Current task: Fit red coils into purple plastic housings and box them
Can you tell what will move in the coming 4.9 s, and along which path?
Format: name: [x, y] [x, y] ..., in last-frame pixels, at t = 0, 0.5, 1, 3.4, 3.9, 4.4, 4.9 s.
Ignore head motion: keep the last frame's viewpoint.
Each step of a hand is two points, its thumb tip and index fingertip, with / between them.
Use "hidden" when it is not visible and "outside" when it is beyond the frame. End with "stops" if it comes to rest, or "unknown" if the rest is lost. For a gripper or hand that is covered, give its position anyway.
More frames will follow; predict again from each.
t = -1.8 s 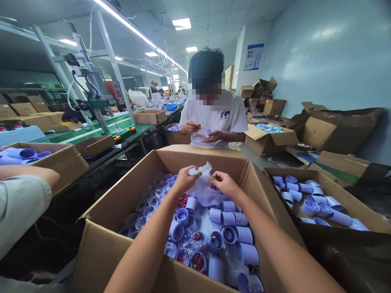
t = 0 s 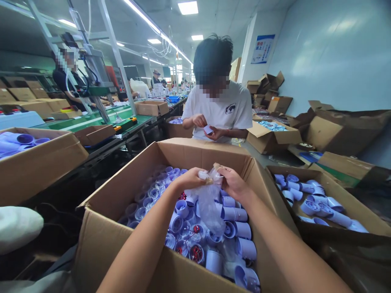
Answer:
clear plastic bag: [209, 199] [203, 177] [201, 174] [217, 189] [204, 172] [207, 190] [210, 193]
purple plastic housing: hidden hidden hidden hidden hidden [215, 165] [211, 175]
left hand: [212, 183]/[208, 182] [199, 165]/[198, 161] [191, 160]/[191, 162] [208, 168]/[201, 169] [190, 156]/[186, 155] [205, 178]/[208, 169] [210, 171]/[207, 173]
right hand: [214, 167]/[216, 175] [190, 232]/[200, 224] unknown

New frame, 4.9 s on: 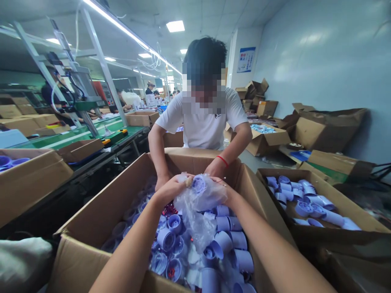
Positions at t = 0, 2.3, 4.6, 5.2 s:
clear plastic bag: [199, 205] [191, 184] [186, 188] [195, 200]
purple plastic housing: [200, 186] [206, 170] hidden [206, 175]

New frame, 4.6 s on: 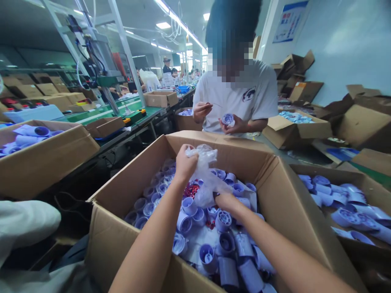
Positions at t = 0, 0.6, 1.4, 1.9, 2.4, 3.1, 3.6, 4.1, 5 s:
clear plastic bag: [205, 175] [216, 189] [216, 190] [212, 174] [202, 177] [207, 197] [192, 205] [205, 168] [207, 174]
purple plastic housing: hidden hidden hidden hidden hidden [217, 166] [223, 181] hidden hidden
left hand: [195, 155]/[193, 151] [217, 178]/[218, 169] [226, 178]/[227, 167] [205, 153]/[197, 160] [195, 159]/[197, 155] [216, 179]/[219, 167] [212, 187]/[212, 184] [196, 151]/[197, 155] [195, 152]/[198, 156]
right hand: [210, 199]/[209, 199] [225, 171]/[226, 170] [217, 178]/[221, 180] unknown

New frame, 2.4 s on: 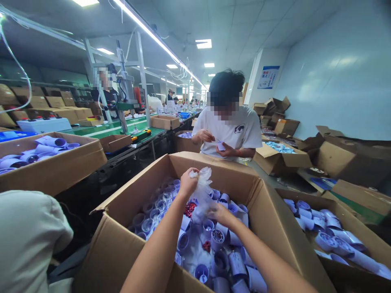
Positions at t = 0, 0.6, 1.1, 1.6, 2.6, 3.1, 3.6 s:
clear plastic bag: [202, 194] [207, 212] [194, 218] [205, 186] [206, 191] [201, 204] [209, 202]
purple plastic housing: hidden [215, 185] [221, 197] hidden hidden hidden hidden
left hand: [197, 178]/[199, 174] [214, 196]/[217, 186] [211, 203]/[211, 200] [199, 170]/[199, 174] [197, 172]/[199, 175] [201, 190]/[204, 188] [206, 190]/[211, 189]

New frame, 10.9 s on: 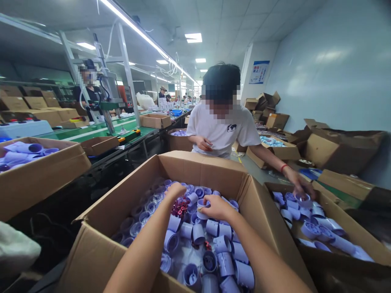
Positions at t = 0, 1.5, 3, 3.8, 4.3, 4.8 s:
red coil: hidden hidden [231, 174] [214, 186] [216, 193] [213, 191]
left hand: [188, 191]/[186, 190] [201, 183]/[198, 184] [210, 190]/[207, 172] [195, 186]/[200, 173] [197, 187]/[203, 176] [198, 192]/[207, 181]
right hand: [200, 209]/[202, 207] [216, 188]/[216, 184] [225, 177]/[230, 172] [210, 190]/[207, 186] [210, 193]/[202, 190] [211, 195]/[200, 191]

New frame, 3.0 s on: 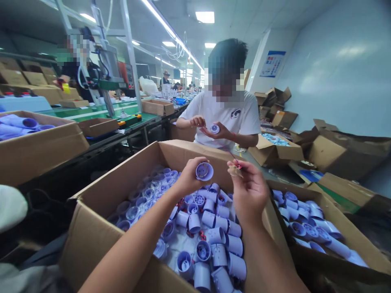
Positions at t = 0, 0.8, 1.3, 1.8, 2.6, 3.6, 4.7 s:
purple plastic housing: [204, 172] [197, 169] [199, 171] [202, 176] [205, 179] [205, 181] [214, 186]
red coil: [237, 167] [215, 179] [216, 185] [214, 184] [209, 181] hidden hidden
left hand: [210, 183]/[208, 164] [195, 176]/[201, 164] [197, 178]/[204, 167] [197, 183]/[208, 173] [204, 188]/[212, 175] [206, 188]/[215, 176] [215, 191]/[219, 180]
right hand: [230, 170]/[235, 165] [211, 182]/[208, 177] [211, 185]/[202, 181] [211, 187]/[199, 183] [210, 184]/[201, 177] [213, 183]/[207, 181] [209, 184]/[215, 170]

